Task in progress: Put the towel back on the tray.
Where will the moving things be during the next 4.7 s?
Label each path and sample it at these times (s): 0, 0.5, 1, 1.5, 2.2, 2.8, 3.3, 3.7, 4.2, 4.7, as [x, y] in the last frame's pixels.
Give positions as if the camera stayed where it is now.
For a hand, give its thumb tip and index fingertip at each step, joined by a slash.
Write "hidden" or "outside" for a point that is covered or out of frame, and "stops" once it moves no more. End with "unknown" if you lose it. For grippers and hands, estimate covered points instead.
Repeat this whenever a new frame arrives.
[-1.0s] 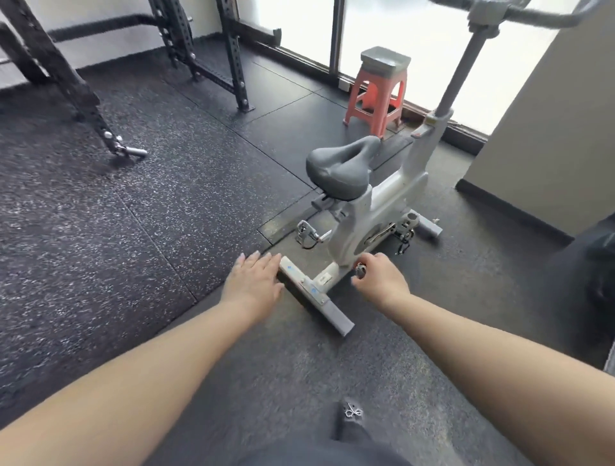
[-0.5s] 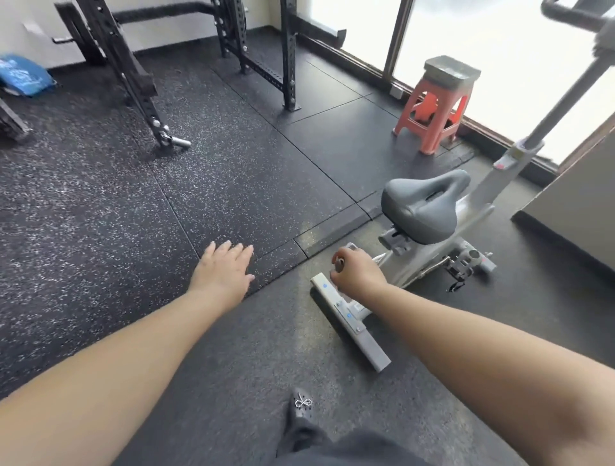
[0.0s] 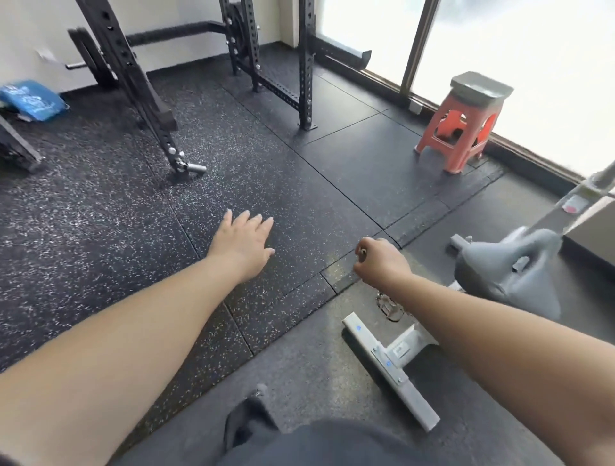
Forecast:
small gray towel: [362, 255] [352, 201] [403, 152] [423, 114] [459, 78] [484, 37] [484, 6] [498, 11] [516, 21] [501, 54]
left hand: [274, 243]/[270, 211] [277, 146]/[277, 122] [351, 91]/[354, 74] [389, 58]/[391, 47] [434, 42]/[439, 37] [461, 24]/[473, 19] [481, 0]/outside outside/[497, 6] [520, 15]/[515, 18] [500, 50]/[500, 51]
right hand: [361, 259]/[357, 254] [347, 202]/[348, 201] [399, 153]/[400, 154] [419, 115]/[418, 116] [454, 79]/[454, 81] [477, 37]/[484, 34] [484, 2]/[485, 8] [496, 12]/[496, 15] [516, 19]/[514, 22] [502, 56]/[508, 51]

